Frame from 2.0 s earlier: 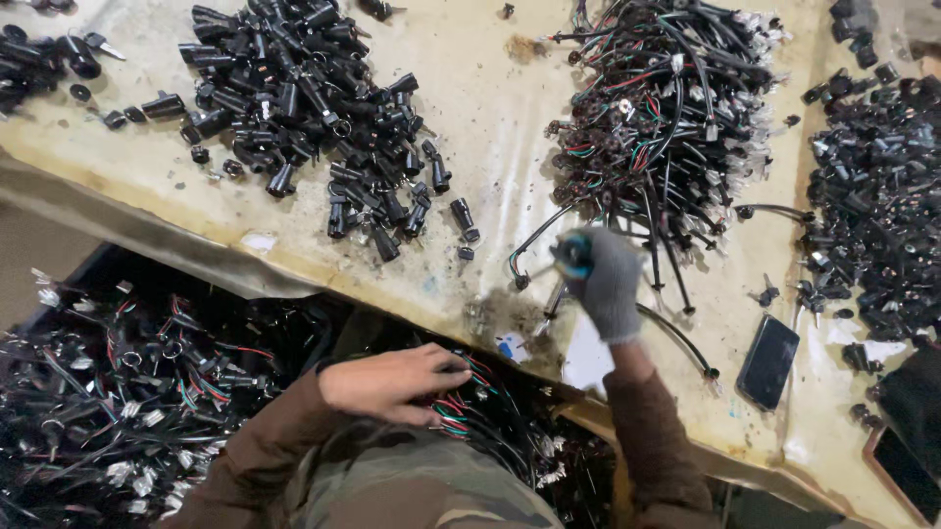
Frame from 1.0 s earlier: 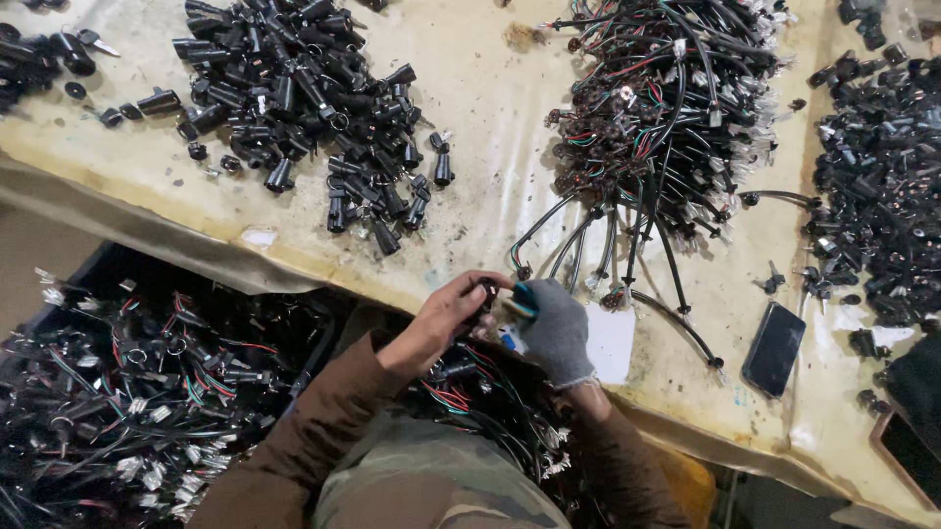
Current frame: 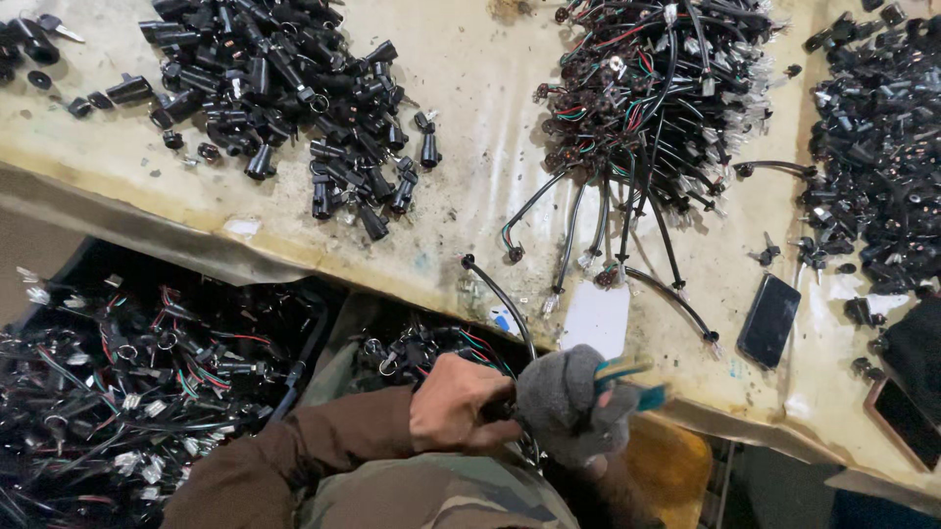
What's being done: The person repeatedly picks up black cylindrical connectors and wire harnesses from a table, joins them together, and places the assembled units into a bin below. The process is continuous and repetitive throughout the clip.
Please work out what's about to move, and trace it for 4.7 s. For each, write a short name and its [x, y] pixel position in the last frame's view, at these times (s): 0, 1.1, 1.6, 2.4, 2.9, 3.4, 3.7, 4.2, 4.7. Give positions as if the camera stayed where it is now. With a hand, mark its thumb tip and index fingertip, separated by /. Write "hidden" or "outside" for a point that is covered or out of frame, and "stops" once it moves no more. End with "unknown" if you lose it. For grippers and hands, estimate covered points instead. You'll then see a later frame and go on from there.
blue-handled pliers: [617, 386] [497, 264] [502, 252] [541, 367] [630, 390] [624, 345] [601, 293] [508, 268] [522, 270]
black cylindrical connector: [429, 148] [419, 127] [465, 236] [485, 369] [503, 399] [510, 386] hidden hidden hidden
black cylindrical connector: [403, 193] [403, 193] [403, 193] [403, 193] [403, 193] [403, 193] [403, 193] [399, 180] [471, 269]
black wire harness: [531, 201] [540, 202] [548, 199] [467, 291] [493, 309] [498, 304] hidden hidden hidden
black wire harness: [670, 297] [670, 297] [670, 297] [670, 297] [670, 297] [670, 297] [680, 314] [602, 298] [608, 284]
left hand: [506, 433]/[515, 403] [451, 164]/[443, 134] [480, 255]/[471, 228] [494, 400]/[492, 372] [511, 410]/[502, 384] [514, 406]/[517, 379] [444, 432]/[485, 405] [417, 212]/[411, 190] [462, 254]/[497, 259]
right hand: [621, 399]/[583, 404] [502, 269]/[496, 250] [500, 261]/[505, 243] [510, 379]/[507, 360] [661, 429]/[612, 404] [577, 332]/[577, 340] [594, 300]/[601, 276] [516, 273]/[522, 267] [520, 282]/[532, 264]

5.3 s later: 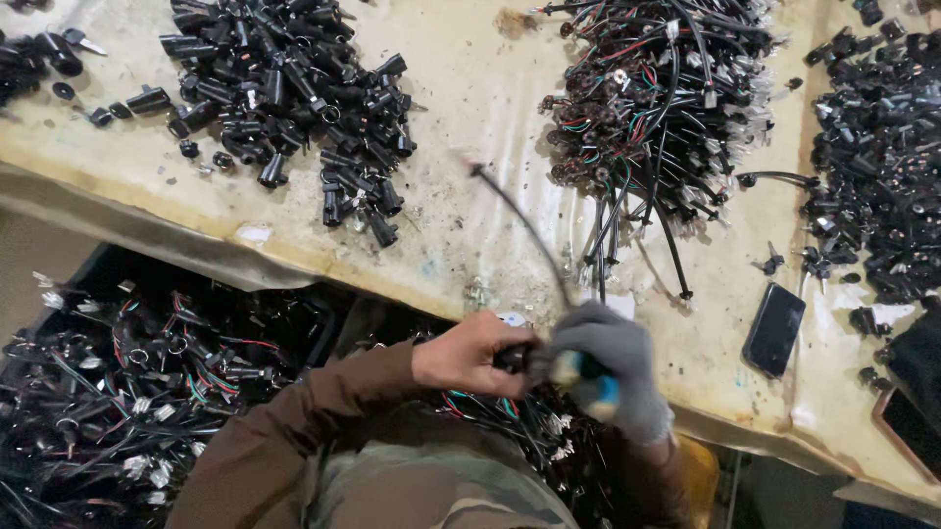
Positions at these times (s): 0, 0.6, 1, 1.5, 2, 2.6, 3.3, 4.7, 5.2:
blue-handled pliers: [582, 379] [660, 387] [619, 414] [567, 274] [683, 194] [650, 108] [603, 193] [598, 246] [640, 245]
black cylindrical connector: [513, 357] [509, 380] [508, 407] [505, 408] [492, 402] [500, 382] [504, 421] hidden hidden
black wire harness: [532, 238] [492, 314] [500, 320] [534, 350] [549, 357] [554, 335] [558, 371] hidden hidden
bundle of wire harnesses: [654, 100] [654, 100] [654, 100] [654, 100] [654, 100] [673, 92] [660, 144] [672, 161] [691, 146]
left hand: [523, 384]/[531, 363] [520, 404]/[523, 373] [523, 428]/[532, 397] [496, 430]/[514, 408] [485, 431]/[502, 414] [487, 415]/[506, 400] [492, 440]/[508, 421] [447, 426]/[483, 407] [680, 172]/[708, 165]
right hand: [550, 371]/[562, 353] [669, 415]/[628, 387] [600, 419]/[576, 416] [550, 275]/[566, 271] [677, 199]/[706, 201] [653, 130]/[669, 113] [588, 198]/[613, 190] [589, 263]/[612, 240] [630, 243]/[660, 228]

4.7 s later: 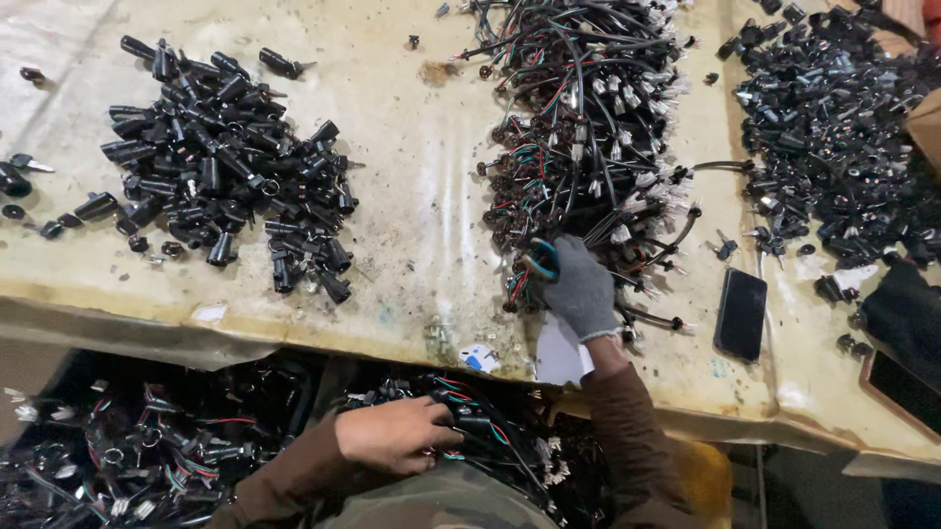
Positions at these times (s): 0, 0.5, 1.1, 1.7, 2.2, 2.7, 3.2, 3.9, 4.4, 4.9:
blue-handled pliers: [541, 260] [579, 252] [595, 229] [599, 200] [579, 263] [574, 285] [570, 291] [578, 299] [578, 290] [568, 312]
bundle of wire harnesses: [585, 169] [596, 153] [600, 145] [598, 149] [594, 152] stops
heap of black connectors: [228, 162] [228, 162] [228, 162] [228, 162] [228, 162] [205, 176] [248, 173] [283, 210] [285, 188] [268, 194]
left hand: [423, 469]/[457, 442] [601, 176]/[625, 164] [668, 137]/[663, 141] [642, 108]/[648, 102] [613, 155]/[665, 113] [282, 87]/[221, 45] [350, 129]/[322, 103] outside/[137, 5] [360, 87]/[348, 59] [416, 203]/[431, 165]
right hand: [537, 278]/[553, 252] [569, 252]/[593, 232] [602, 230]/[610, 208] [615, 208]/[622, 189] [569, 268]/[586, 243] [561, 286]/[583, 259] [565, 295]/[568, 261] [570, 308]/[576, 265] [564, 297]/[576, 257] [563, 305]/[565, 282]

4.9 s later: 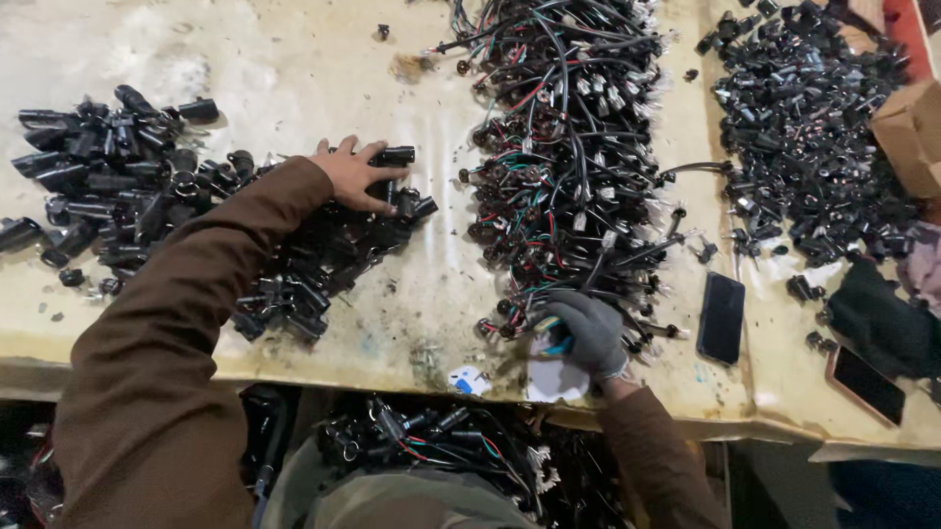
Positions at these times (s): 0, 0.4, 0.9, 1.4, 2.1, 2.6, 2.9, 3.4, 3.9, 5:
blue-handled pliers: [553, 336] [558, 327] [506, 369] [526, 259] [470, 376] [678, 461] [464, 344] [456, 327] [509, 440] [583, 488]
black cylindrical connector: hidden hidden hidden hidden hidden [378, 184] [408, 316] [417, 384] [457, 434] [481, 479]
black wire harness: hidden hidden hidden hidden [572, 351] [552, 320] [540, 301] [535, 297] [502, 337] [449, 393]
heap of black connectors: [228, 213] [240, 225] [220, 245] stops
left hand: [393, 221]/[409, 178] [425, 250]/[449, 217] [478, 360]/[487, 342] [454, 304]/[462, 274] [428, 207]/[441, 183] [391, 202]/[374, 182] [398, 308]/[421, 307] [439, 401]/[441, 380] [472, 451]/[477, 426] [497, 506]/[501, 468]
right hand: [548, 328]/[551, 307] [549, 319]/[557, 300] [514, 375]/[508, 353] [505, 264]/[537, 247] [474, 393]/[483, 364] [661, 424]/[635, 418] [469, 359]/[475, 334] [460, 345]/[465, 321] [484, 436]/[494, 415] [568, 499]/[553, 491]

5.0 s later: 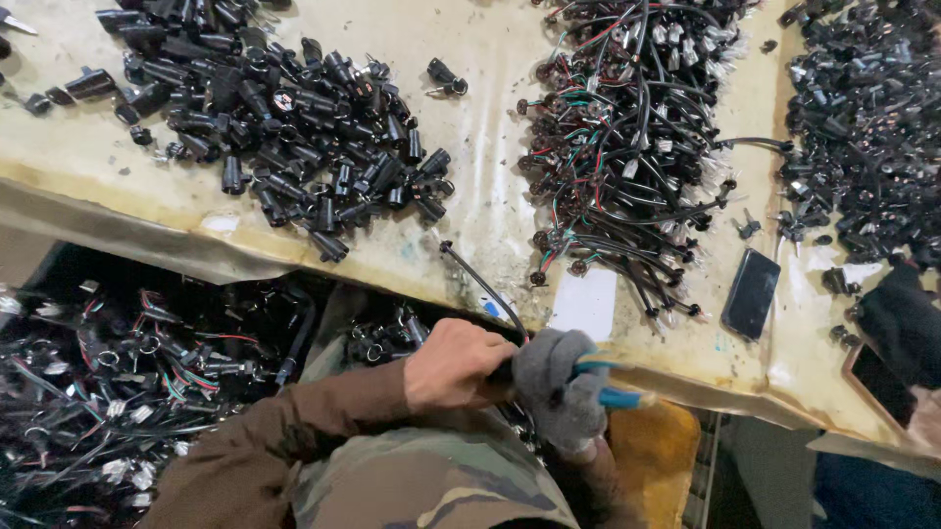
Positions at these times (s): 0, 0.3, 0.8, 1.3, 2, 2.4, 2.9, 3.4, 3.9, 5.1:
blue-handled pliers: [606, 382] [590, 252] [691, 217] [496, 253] [588, 355] [541, 325] [554, 335] [645, 410] [609, 341] [502, 261]
black cylindrical connector: [429, 206] [429, 206] [429, 206] [427, 183] [482, 330] [485, 330] [488, 347] [515, 403] hidden hidden
black wire harness: hidden hidden [609, 260] [593, 245] [570, 220] [482, 273] [491, 275] [533, 316] hidden hidden
left hand: [513, 398]/[522, 366] [447, 411]/[470, 386] [438, 378]/[460, 349] [434, 197]/[427, 173] [499, 358]/[506, 335] [494, 346]/[494, 317] [504, 363]/[498, 340] [521, 430]/[534, 399] [447, 400]/[486, 371] [444, 92]/[450, 76]
right hand: [592, 386]/[574, 385] [567, 259]/[581, 237] [636, 192]/[673, 201] [494, 264]/[509, 243] [529, 337]/[543, 321] [498, 318]/[511, 309] [510, 346]/[525, 332] [640, 420]/[600, 419] [576, 354]/[589, 325] [515, 279]/[507, 243]

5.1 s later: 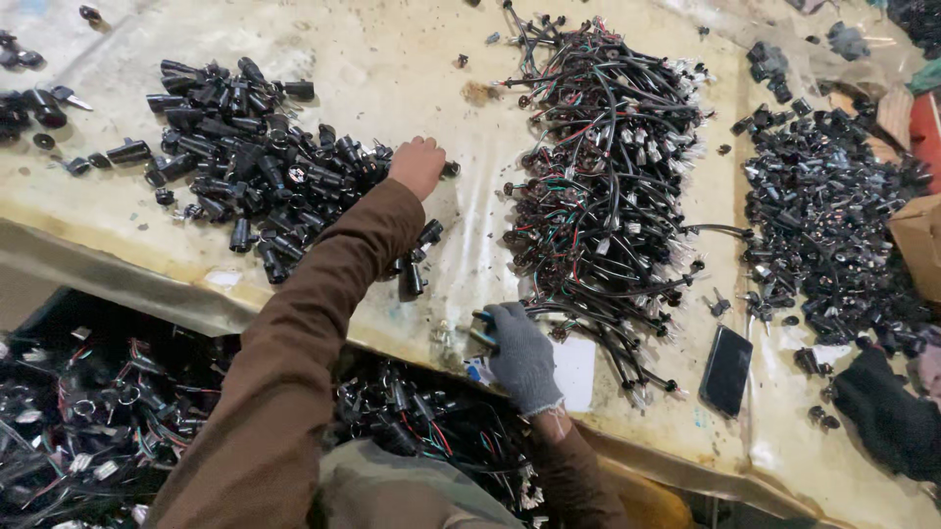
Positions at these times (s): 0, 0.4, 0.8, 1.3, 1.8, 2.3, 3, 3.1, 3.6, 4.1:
blue-handled pliers: [482, 329] [495, 341] [592, 409] [529, 402] [580, 433] [593, 354] [489, 333] [493, 325] [501, 330] [555, 389]
black cylindrical connector: [432, 159] [465, 252] [479, 380] [464, 396] [474, 445] [441, 461] hidden hidden hidden hidden
black cylindrical connector: [431, 232] [431, 232] [431, 232] [431, 232] [431, 232] [431, 232] [431, 232] [431, 232] [437, 240] [451, 378]
black wire harness: [566, 310] [577, 323] [560, 315] [488, 326] [497, 359] [498, 462] hidden hidden hidden hidden
black wire harness: hidden hidden hidden [505, 285] [505, 285] [505, 285] [561, 318] [564, 318] [569, 323] [550, 316]
left hand: [435, 174]/[441, 162] [471, 270]/[470, 248] [494, 405]/[499, 387] [478, 418]/[479, 393] [487, 479]/[506, 442] [434, 528]/[465, 514] [435, 439]/[454, 411] [442, 369]/[452, 338] [456, 252]/[445, 234] [477, 398]/[479, 379]
right hand: [495, 347]/[488, 312] [487, 340]/[501, 327] [526, 387]/[544, 370] [487, 390]/[498, 386] [560, 437]/[541, 442] [592, 360]/[609, 362] [489, 326]/[493, 314] [482, 330]/[500, 316] [495, 344]/[509, 323] [499, 370]/[513, 362]

